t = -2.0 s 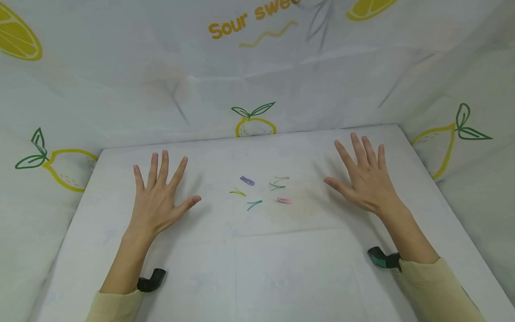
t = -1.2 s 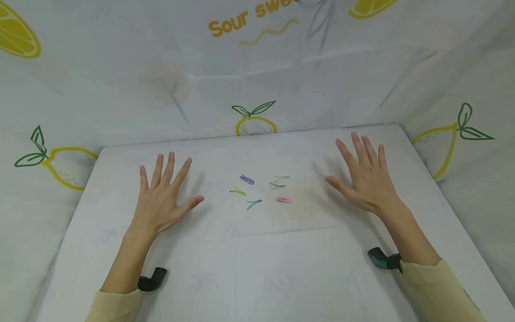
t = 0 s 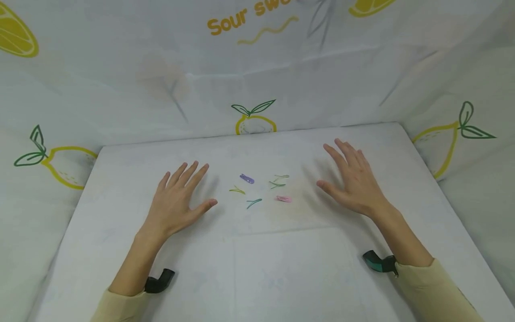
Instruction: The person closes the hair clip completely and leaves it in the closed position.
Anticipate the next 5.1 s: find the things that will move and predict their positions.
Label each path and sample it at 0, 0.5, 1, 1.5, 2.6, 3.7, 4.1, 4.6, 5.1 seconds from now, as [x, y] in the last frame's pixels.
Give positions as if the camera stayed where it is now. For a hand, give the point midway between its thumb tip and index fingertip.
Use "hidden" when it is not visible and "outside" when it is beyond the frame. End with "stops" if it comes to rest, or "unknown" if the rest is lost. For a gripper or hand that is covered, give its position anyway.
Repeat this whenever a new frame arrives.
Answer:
left hand: [216, 185] [225, 192] [233, 194] [238, 197] [258, 210] [278, 211] [278, 207] [282, 205] [284, 202]
right hand: [328, 165] [323, 169] [317, 175] [308, 183] [291, 203] stops

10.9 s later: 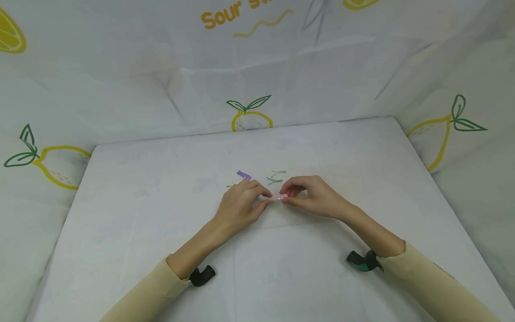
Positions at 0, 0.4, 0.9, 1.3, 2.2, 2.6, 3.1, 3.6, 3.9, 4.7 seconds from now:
left hand: [276, 201] [276, 201] [276, 201] [275, 201] [276, 203] [276, 203] [277, 202] [277, 197] [276, 192] [275, 183]
right hand: [289, 201] [289, 201] [290, 201] [290, 202] [290, 203] [291, 203] [290, 200] [291, 192] [292, 188] [288, 184]

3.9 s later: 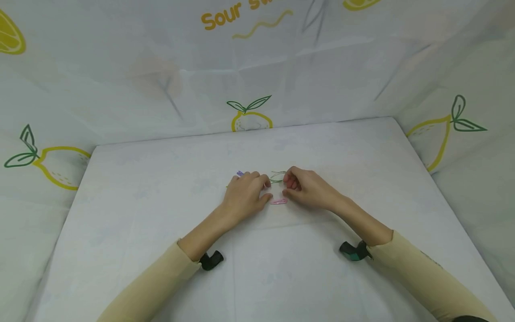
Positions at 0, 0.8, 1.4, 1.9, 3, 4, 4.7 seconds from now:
left hand: [276, 192] [275, 183] [275, 184] [275, 185] [274, 185] [273, 179] [271, 178]
right hand: [292, 189] [288, 185] [287, 183] [288, 184] [287, 180] stops

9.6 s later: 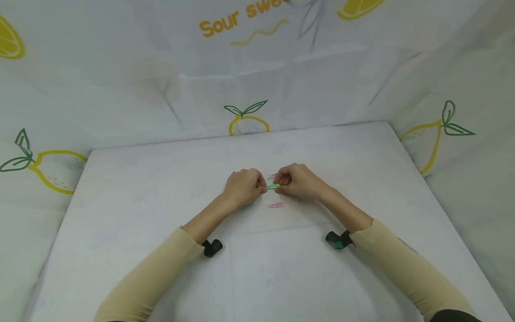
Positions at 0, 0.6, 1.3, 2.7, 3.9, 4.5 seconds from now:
left hand: [271, 190] [272, 190] [271, 190] [277, 177] stops
right hand: [282, 189] [283, 189] [283, 189] [285, 176] stops

